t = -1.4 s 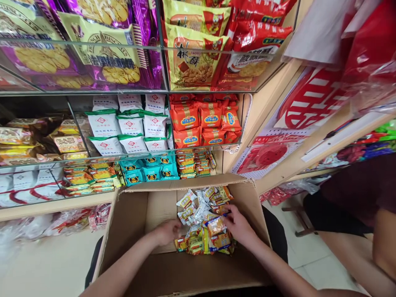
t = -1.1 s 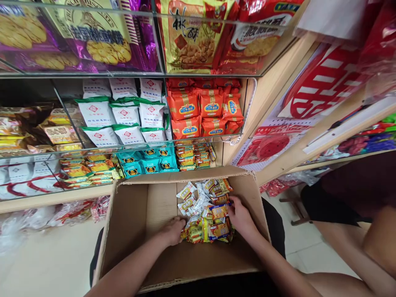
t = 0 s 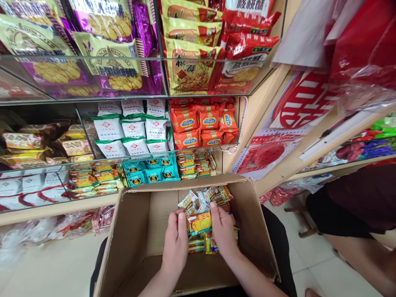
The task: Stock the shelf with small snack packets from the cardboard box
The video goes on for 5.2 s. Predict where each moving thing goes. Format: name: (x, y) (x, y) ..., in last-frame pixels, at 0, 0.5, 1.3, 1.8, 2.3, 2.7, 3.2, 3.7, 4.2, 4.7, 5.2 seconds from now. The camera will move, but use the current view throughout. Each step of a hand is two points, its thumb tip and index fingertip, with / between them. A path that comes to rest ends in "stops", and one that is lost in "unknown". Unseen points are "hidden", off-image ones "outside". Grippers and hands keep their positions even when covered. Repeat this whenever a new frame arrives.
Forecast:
orange and green snack packet: (199, 224) (198, 223) (186, 165) (185, 165) (185, 164) (185, 158) stops
green and yellow snack packet: hidden hidden hidden hidden hidden (194, 237) (189, 237) (183, 238) (193, 225) (198, 230) (213, 174)
left hand: (187, 214)/(188, 215) (180, 220)/(181, 214) (141, 182)/(142, 186) (141, 183)/(141, 185) (143, 182)/(141, 187) (145, 182)/(143, 187) (143, 183)/(142, 186) (142, 181)/(143, 183) (182, 221)/(186, 216) (185, 233)/(186, 217) (150, 185)/(152, 182)
right hand: (212, 203)/(210, 218) (212, 205)/(202, 213) (191, 173)/(191, 167) (192, 173)/(194, 169) (193, 170)/(195, 169) (201, 235)/(199, 234) (187, 246)/(189, 252) (187, 238)/(185, 243) (201, 212)/(201, 219) (214, 206)/(199, 209) (220, 178)/(215, 171)

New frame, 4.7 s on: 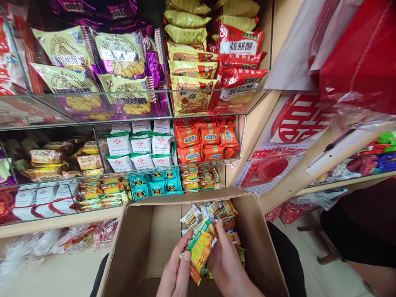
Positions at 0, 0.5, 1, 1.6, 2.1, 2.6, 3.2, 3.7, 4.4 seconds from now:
green and yellow snack packet: (200, 248) (216, 189) (198, 174) hidden hidden hidden hidden hidden hidden
left hand: (187, 251)/(190, 234) (155, 199)/(157, 196) (150, 196)/(149, 206) (146, 200)/(148, 206) (146, 200)/(148, 206) (148, 198)/(147, 204) (152, 196)/(149, 205) stops
right hand: (217, 223)/(202, 225) (223, 193)/(218, 186) (197, 166)/(196, 166) unknown

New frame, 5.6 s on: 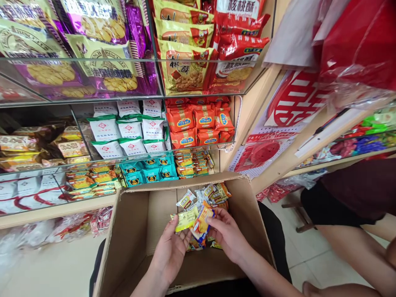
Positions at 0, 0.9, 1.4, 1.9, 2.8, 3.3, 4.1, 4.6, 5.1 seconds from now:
orange and green snack packet: hidden (183, 243) (173, 238) (205, 200) hidden hidden hidden hidden hidden
orange and blue snack packet: (202, 222) (197, 246) (208, 237) (208, 230) (208, 230) (208, 230) (208, 230) hidden hidden
yellow snack packet: (185, 219) (183, 235) (182, 241) (182, 241) (182, 241) (182, 241) (182, 241) (182, 241) hidden
left hand: (181, 218)/(180, 217) (191, 224)/(198, 227) (182, 237)/(179, 225) (177, 210)/(177, 204) (129, 184)/(132, 193) (129, 184)/(133, 191) (132, 185)/(136, 183) (184, 222)/(189, 204) (182, 225)/(184, 215)
right hand: (208, 219)/(211, 213) (204, 237)/(202, 229) (212, 240)/(208, 223) (210, 204)/(208, 195) unknown

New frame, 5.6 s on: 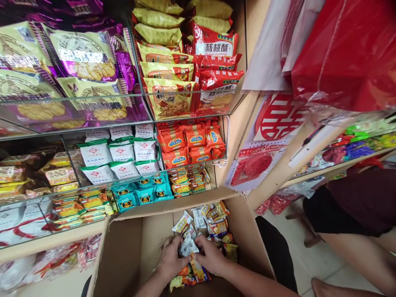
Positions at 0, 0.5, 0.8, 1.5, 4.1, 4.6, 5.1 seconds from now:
white and gold snack packet: (188, 246) (182, 236) (190, 246) (202, 291) hidden hidden (201, 176)
left hand: (187, 258)/(183, 247) (179, 236)/(188, 231) (191, 243)/(194, 237) outside/(196, 283) (136, 215)/(140, 218) stops
right hand: (196, 257)/(193, 247) (192, 240)/(190, 232) (190, 261)/(189, 254) (211, 292)/(208, 284) unknown

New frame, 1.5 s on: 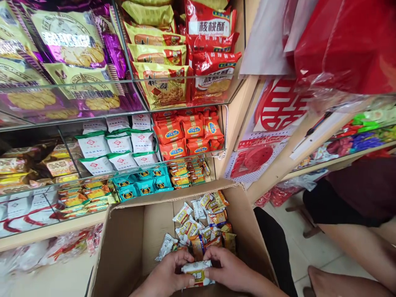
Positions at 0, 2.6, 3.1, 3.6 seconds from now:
white and gold snack packet: (198, 272) hidden hidden (199, 168)
left hand: (196, 282)/(193, 266) (135, 204)/(139, 206) stops

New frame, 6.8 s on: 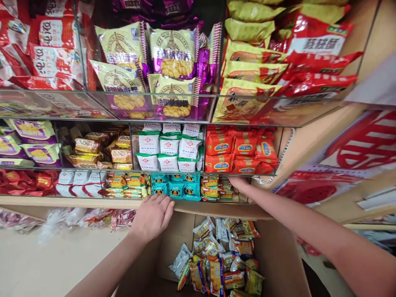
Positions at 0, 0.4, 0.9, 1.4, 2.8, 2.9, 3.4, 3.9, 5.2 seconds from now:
white and gold snack packet: hidden (232, 183) (225, 191) (223, 191) hidden hidden hidden hidden hidden
white and gold snack packets: hidden hidden hidden hidden (224, 241) (230, 238) (213, 261) (181, 241) (220, 266)
left hand: (174, 203)/(171, 208) (174, 203)/(170, 207) (174, 203)/(171, 207) (174, 203)/(171, 205) (173, 203)/(169, 203) (173, 202)/(167, 204) (217, 267)/(217, 245) (180, 237)/(181, 231) (225, 264)/(214, 241)
right hand: (223, 172)/(224, 173) (230, 186)/(231, 183) (227, 195)/(227, 192) (224, 195)/(225, 192) (229, 253)/(226, 240) (233, 252)/(228, 242) (227, 270)/(221, 249) (211, 250)/(215, 240) (229, 279)/(222, 254)

